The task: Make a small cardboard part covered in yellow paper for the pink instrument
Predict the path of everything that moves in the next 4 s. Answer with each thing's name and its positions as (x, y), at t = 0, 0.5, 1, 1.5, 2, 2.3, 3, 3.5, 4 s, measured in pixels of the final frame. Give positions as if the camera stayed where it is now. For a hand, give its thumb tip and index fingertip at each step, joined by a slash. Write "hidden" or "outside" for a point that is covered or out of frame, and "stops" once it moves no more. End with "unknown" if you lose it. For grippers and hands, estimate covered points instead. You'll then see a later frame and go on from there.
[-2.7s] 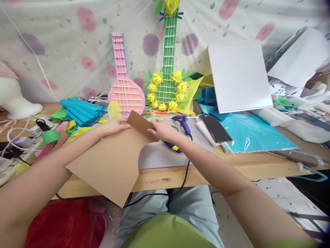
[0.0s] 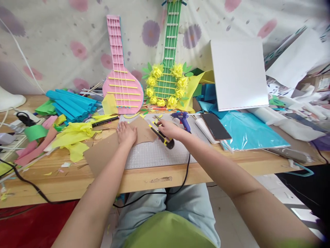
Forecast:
yellow and black utility knife: (162, 136) (134, 126) (131, 126) (133, 128) (141, 131) (143, 133) (153, 140) (164, 145) (168, 125)
left hand: (135, 127)/(125, 122) (131, 131)/(129, 126) (131, 130)/(129, 126) (131, 131)/(130, 126) (131, 130)/(129, 126) (131, 130)/(129, 126) (131, 130)/(129, 126) (132, 130)/(129, 126) (140, 145)/(132, 122)
right hand: (158, 127)/(157, 127) (138, 129)/(136, 125) (136, 129)/(134, 124) (138, 130)/(136, 126) (145, 135)/(141, 128) (149, 136)/(144, 130) (163, 145)/(153, 136) (172, 150)/(164, 140) (169, 131)/(168, 121)

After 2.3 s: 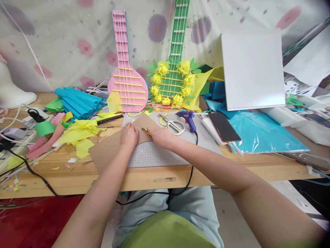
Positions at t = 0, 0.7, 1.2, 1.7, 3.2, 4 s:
large brown cardboard sheet: (109, 149) (109, 150) (111, 150) (116, 150) (82, 110) (82, 110)
yellow and black utility knife: (147, 132) (157, 139) (168, 144) (173, 124) stops
left hand: (135, 129)/(133, 124) (135, 129)/(133, 124) (136, 128)/(133, 124) (144, 144)/(136, 121) (119, 117)/(112, 107) unknown
right hand: (152, 135)/(148, 128) (167, 145)/(157, 135) (176, 149)/(168, 139) (173, 130)/(172, 119) (173, 130)/(174, 120) (175, 131)/(173, 124)

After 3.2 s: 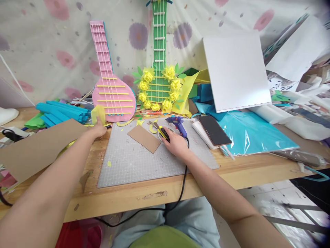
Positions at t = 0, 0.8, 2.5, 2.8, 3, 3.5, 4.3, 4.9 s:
small brown cardboard piece: (144, 138) (144, 138) (144, 138) (144, 138) (144, 138) (144, 138) (152, 124) (154, 122)
yellow and black utility knife: (163, 133) (163, 134) (161, 133) (151, 125) (140, 120) stops
pink craft string instrument: (112, 90) hidden (57, 176) (59, 174) (46, 170) (57, 175) (60, 177) (64, 174)
right hand: (163, 138)/(163, 128) (165, 140)/(163, 132) (164, 138)/(163, 129) (153, 128)/(151, 121) (144, 124)/(143, 118) (143, 123)/(143, 122) (157, 125)/(156, 117) (155, 127)/(156, 118)

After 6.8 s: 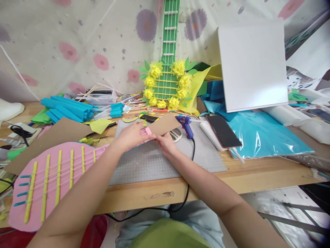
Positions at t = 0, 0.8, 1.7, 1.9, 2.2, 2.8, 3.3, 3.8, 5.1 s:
small brown cardboard piece: (164, 125) (161, 121) (162, 113) (156, 113) (154, 125) (166, 129) (152, 135) (148, 136) (139, 136)
yellow and black utility knife: (149, 118) (149, 118) (149, 118) (149, 118) (149, 118) (149, 118) (149, 118) (146, 118) (138, 139)
pink craft string instrument: (67, 172) (66, 181) stops
left hand: (151, 135)/(145, 125) (145, 127)/(143, 127) (148, 119)/(148, 118) (155, 113)/(156, 113) (154, 124)/(155, 122) (152, 141)/(151, 143) (150, 148)/(144, 134) (147, 146)/(140, 133) (124, 142)/(128, 133)
right hand: (152, 135)/(156, 128) (157, 128)/(161, 126) (166, 119)/(174, 112) (163, 113)/(168, 106) (162, 129)/(164, 126) (171, 130)/(174, 127) (154, 141)/(157, 145) (152, 121)/(150, 113) (146, 143)/(139, 133)

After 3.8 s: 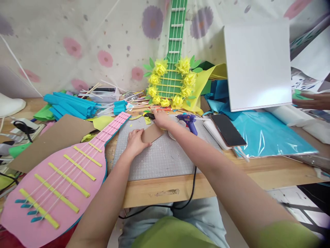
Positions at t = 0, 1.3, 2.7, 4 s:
small brown cardboard piece: (152, 134) (143, 133) (146, 130) (143, 131)
yellow and black utility knife: (151, 116) (144, 137) (148, 147) (156, 136)
left hand: (150, 144)/(144, 131) (128, 139)/(131, 131) (141, 142)/(138, 135) (145, 142)/(134, 129)
right hand: (155, 120)/(153, 111) (150, 141)/(143, 131) (157, 146)/(146, 135) (162, 138)/(158, 124)

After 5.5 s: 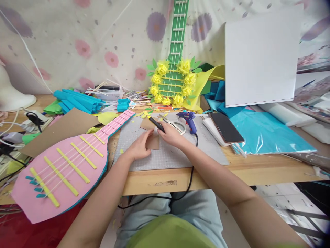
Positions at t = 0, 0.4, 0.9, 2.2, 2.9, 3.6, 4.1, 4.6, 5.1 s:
small brown cardboard piece: (153, 142) (152, 142) (152, 142) (164, 126) (169, 124) (167, 126) (168, 123) (166, 120) (167, 120)
pink craft string instrument: (72, 167) (72, 167) (69, 162) (77, 157) (76, 158) (79, 156) stops
left hand: (148, 149)/(154, 130) (139, 134)/(142, 127) (137, 121)/(126, 112) (151, 137)/(152, 119) (152, 138)/(158, 115) (153, 137)/(157, 112) (152, 136)/(155, 111) (150, 133)/(154, 108) (150, 132)/(154, 108)
right hand: (159, 130)/(158, 124) (164, 131)/(164, 122) (159, 133)/(161, 123) (163, 119)/(160, 120) (168, 120)/(164, 120) (169, 120)/(164, 119) (172, 119)/(166, 118) (162, 130)/(166, 118) (158, 129)/(168, 119)

